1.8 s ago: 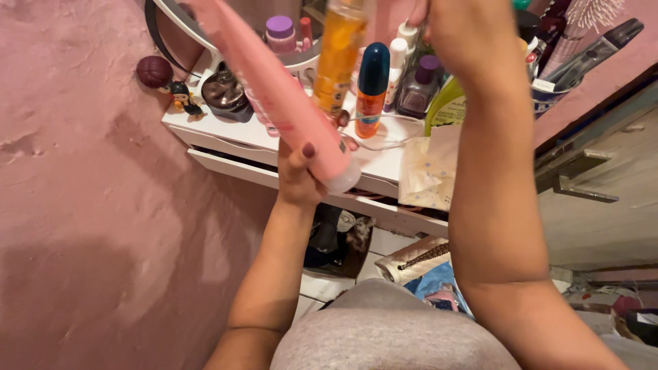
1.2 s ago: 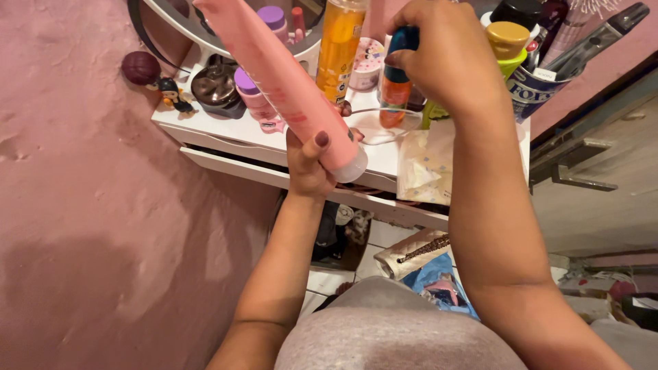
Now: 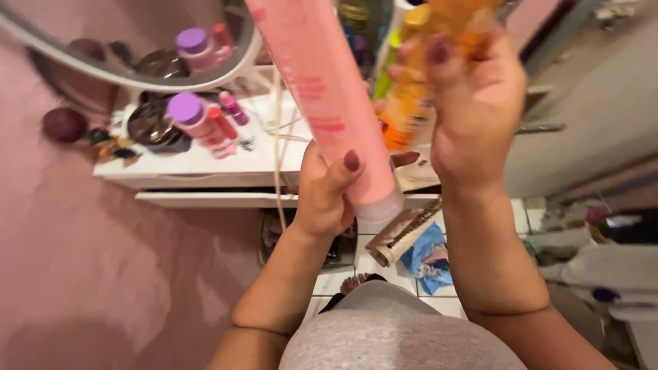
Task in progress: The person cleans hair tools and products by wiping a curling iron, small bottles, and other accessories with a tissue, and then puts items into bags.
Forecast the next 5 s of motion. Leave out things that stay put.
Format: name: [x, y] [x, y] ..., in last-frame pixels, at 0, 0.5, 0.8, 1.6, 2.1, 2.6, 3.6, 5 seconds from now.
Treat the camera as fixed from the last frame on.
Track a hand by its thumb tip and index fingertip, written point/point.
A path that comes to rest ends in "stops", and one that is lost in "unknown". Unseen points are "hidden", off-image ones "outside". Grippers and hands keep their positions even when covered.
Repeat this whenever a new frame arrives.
pink lotion tube: [327, 98] [586, 160] [629, 195] outside outside outside hidden hidden
orange spray bottle: [427, 72] [631, 187] outside outside outside outside hidden hidden
left hand: [351, 161]/[370, 114] [556, 225]/[527, 174] [611, 249]/[591, 205] outside outside outside outside unknown
right hand: [432, 56]/[430, 33] outside/[631, 151] [657, 264]/outside outside outside outside unknown

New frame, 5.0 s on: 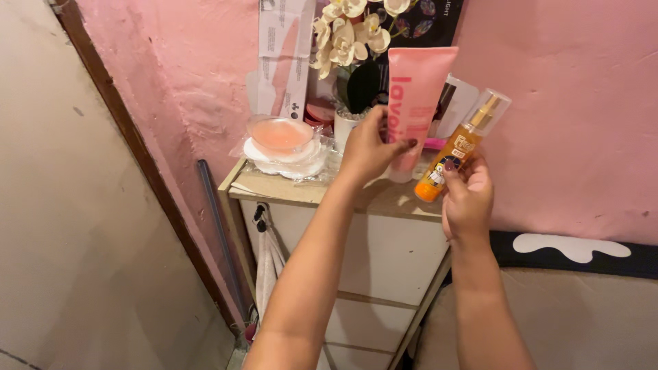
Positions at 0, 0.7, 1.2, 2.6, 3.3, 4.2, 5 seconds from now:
pink lotion tube: [413, 111] [414, 106] [406, 104] [403, 100] [395, 100] [395, 100] hidden
orange spray bottle: [460, 146] [451, 154] [425, 142] [371, 132] [399, 131] [409, 130] hidden
left hand: [412, 143]/[396, 117] [407, 136]/[395, 106] [400, 137]/[383, 107] [380, 176]/[359, 155] [400, 175]/[379, 157] [359, 162]/[346, 151] [347, 347]/[348, 351]
right hand: [446, 164]/[456, 149] [440, 169]/[448, 156] [416, 159]/[426, 140] [388, 142]/[403, 125] [405, 155]/[410, 137] [393, 167]/[409, 152] [354, 355]/[356, 343]

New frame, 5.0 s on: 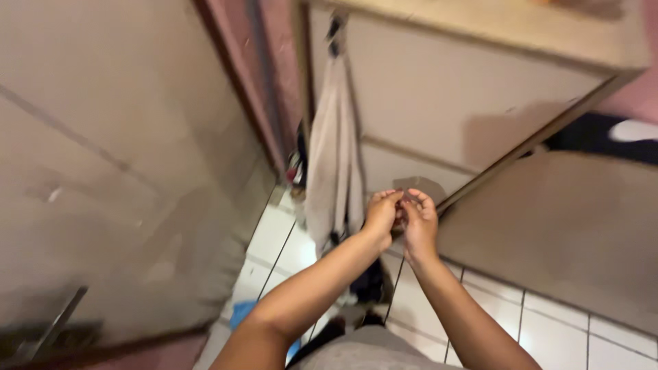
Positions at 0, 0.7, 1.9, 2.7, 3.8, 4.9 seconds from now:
left hand: [399, 194]/[399, 198] [305, 332]/[307, 336] outside outside outside outside
right hand: [407, 201]/[410, 192] [351, 314]/[354, 315] outside outside outside outside

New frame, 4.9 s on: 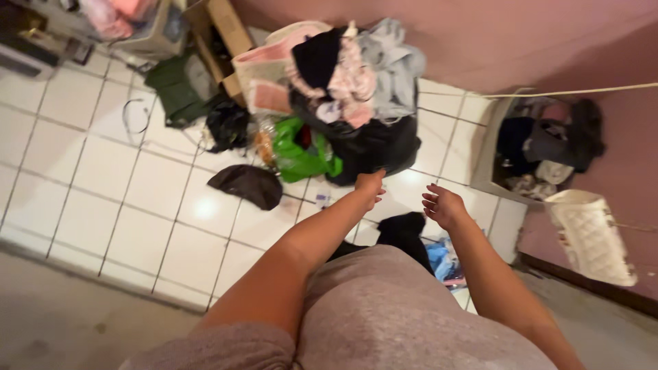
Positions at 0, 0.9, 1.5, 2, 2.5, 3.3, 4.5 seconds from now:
black plastic bag: [370, 144] [370, 144] [376, 155] [379, 166] [376, 164] [369, 164] [393, 156]
light grey garment: [391, 70] [391, 70] [391, 70] [393, 58] [390, 38] [393, 53] [390, 31]
left hand: [383, 170]/[379, 177] [329, 148]/[330, 153] [347, 116]/[347, 120] [358, 112]/[354, 122] [357, 120]/[368, 130] [367, 117]/[377, 124] [377, 102]/[382, 89]
right hand: [428, 185]/[424, 187] [388, 151]/[385, 154] [414, 91]/[409, 94] [393, 95]/[413, 95] [381, 69]/[373, 76] [383, 115]/[393, 106] [416, 97]/[418, 100]

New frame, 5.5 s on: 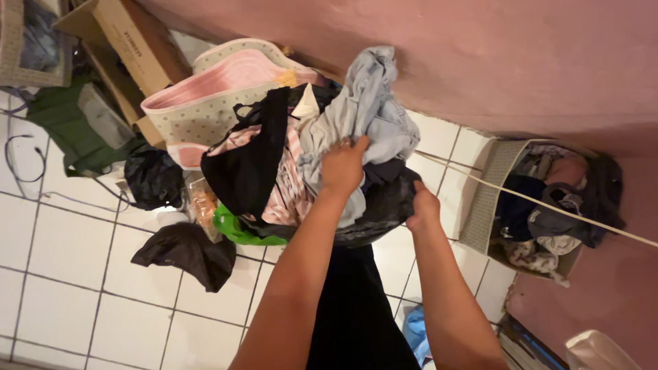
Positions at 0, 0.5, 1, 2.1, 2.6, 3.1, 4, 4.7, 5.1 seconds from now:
black plastic bag: [372, 206] [343, 224] [326, 210] [326, 194] [337, 188] [324, 186] [306, 178] [323, 194] [335, 203]
light grey garment: [362, 123] [353, 157] [326, 148] [236, 152] [236, 152] [236, 152] [236, 152] [311, 193] [341, 196]
black bra: [250, 164] [250, 164] [250, 164] [243, 158] [239, 187] [274, 210] [294, 202] hidden hidden
pink striped garment: [288, 180] [288, 180] [288, 180] [288, 180] [252, 156] [247, 177] [308, 214] [306, 228] hidden
left hand: [353, 157]/[364, 143] [333, 215]/[341, 202] [372, 214]/[368, 204] [228, 151]/[194, 152] [270, 176]/[251, 168] [232, 183]/[222, 167] [280, 207]/[274, 200] [303, 205]/[291, 210] [376, 234]/[336, 230]
right hand: [416, 181]/[409, 180] [421, 168]/[414, 162] [382, 182]/[378, 180] [338, 169]/[349, 184] [263, 159]/[270, 119] [287, 213]/[287, 181] [360, 169]/[356, 158] [366, 201]/[370, 190] [356, 264]/[354, 253]

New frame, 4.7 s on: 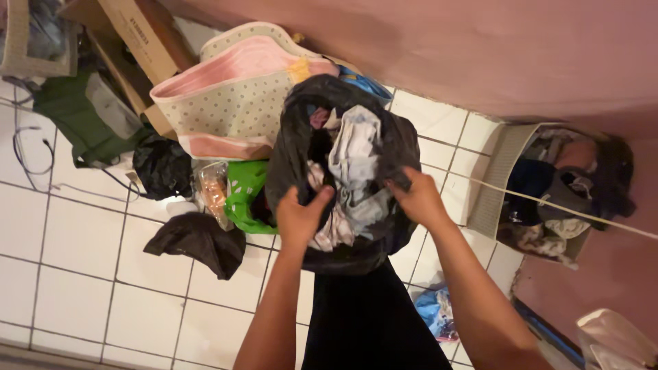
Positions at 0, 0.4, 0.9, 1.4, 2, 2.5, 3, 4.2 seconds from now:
black plastic bag: [344, 177] [356, 185] [359, 206] [362, 222] [376, 225] [378, 206] [390, 218] [490, 168]
light grey garment: [357, 164] [385, 168] [396, 197] [396, 228] [427, 239] [461, 199] [487, 214] outside
cream power cord: [535, 200] [535, 200] [535, 200] [528, 203] [553, 106] [499, 160] [522, 199] [618, 175]
left hand: [325, 187]/[312, 193] [399, 215]/[357, 212] [365, 233]/[347, 242] [374, 282]/[355, 291] [406, 291]/[391, 299] [431, 230]/[416, 233] [439, 239]/[426, 240] [524, 155]/[523, 149]
right hand: [387, 184]/[391, 172] [376, 246]/[374, 235] [439, 230]/[430, 226] [522, 187]/[505, 189] [585, 107]/[554, 100] [470, 139]/[448, 140] [414, 196]/[424, 174] [525, 158]/[542, 127]

